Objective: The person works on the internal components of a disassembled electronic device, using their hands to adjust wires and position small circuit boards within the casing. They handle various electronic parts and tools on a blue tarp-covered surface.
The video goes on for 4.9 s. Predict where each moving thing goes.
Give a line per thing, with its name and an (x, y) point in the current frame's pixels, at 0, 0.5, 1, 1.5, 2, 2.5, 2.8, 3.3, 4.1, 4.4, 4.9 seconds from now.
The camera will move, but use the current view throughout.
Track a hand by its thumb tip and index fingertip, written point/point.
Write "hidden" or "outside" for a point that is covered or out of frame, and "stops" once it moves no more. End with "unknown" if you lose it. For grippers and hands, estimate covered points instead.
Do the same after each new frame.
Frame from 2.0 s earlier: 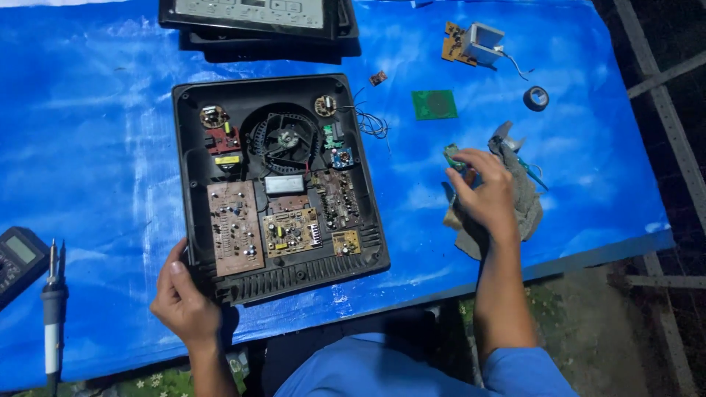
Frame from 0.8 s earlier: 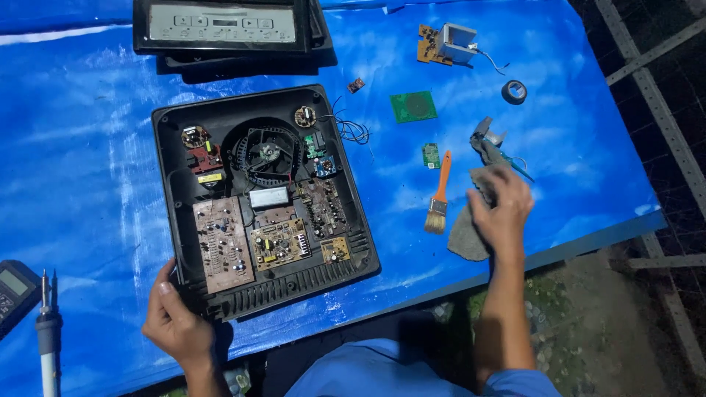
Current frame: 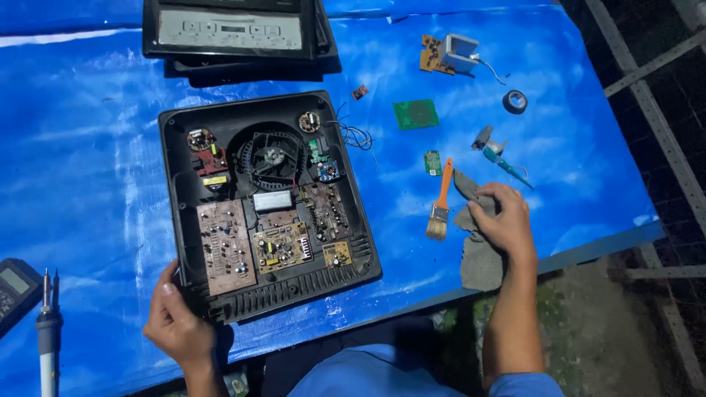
gray cleaning cloth: (481, 240) (481, 221) stops
tiny reddish-brown circuit board: (360, 92) (360, 92) (360, 92) (360, 92) (359, 100) (339, 144) hidden hidden hidden (322, 167) (322, 168)
small blue circuit board: (328, 171) (328, 171) (328, 171) (328, 171) (328, 171) (328, 171) (323, 171) (338, 153) (375, 156) (389, 157) (389, 157)
right hand: (472, 207)/(480, 196) (434, 192)/(451, 177) (424, 178)/(434, 150) (377, 127)/(377, 107) (366, 105)/(365, 98) (356, 148)/(337, 141) (331, 174)/(329, 156) (346, 163)/(347, 146) (351, 167)/(341, 152) (332, 173)/(320, 162) (332, 177)/(325, 164)

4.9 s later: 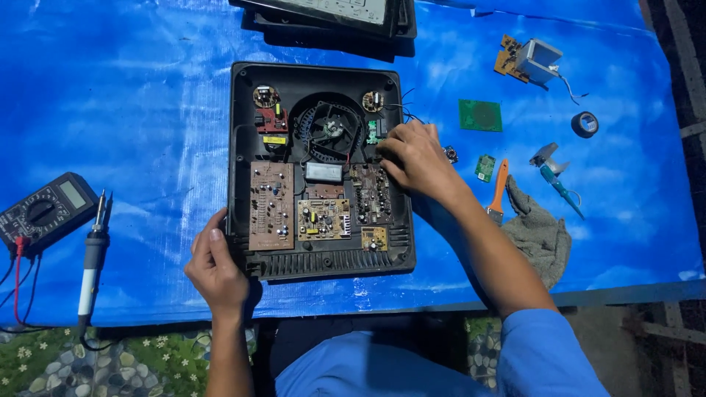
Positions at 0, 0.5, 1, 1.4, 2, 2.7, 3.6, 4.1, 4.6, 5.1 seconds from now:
tiny reddish-brown circuit board: (381, 151) (379, 155) (378, 159) (378, 160) (364, 201) (346, 252) (344, 250) (374, 182) (384, 151) (378, 149)
right hand: (386, 162)/(382, 148) (385, 164)/(381, 151) (386, 161)/(383, 156) (386, 164)/(383, 158) (356, 255)/(352, 253) (352, 258)/(356, 257) (349, 255)/(353, 254) (383, 181)/(390, 182) (389, 154)/(390, 150) (385, 152)/(385, 145)

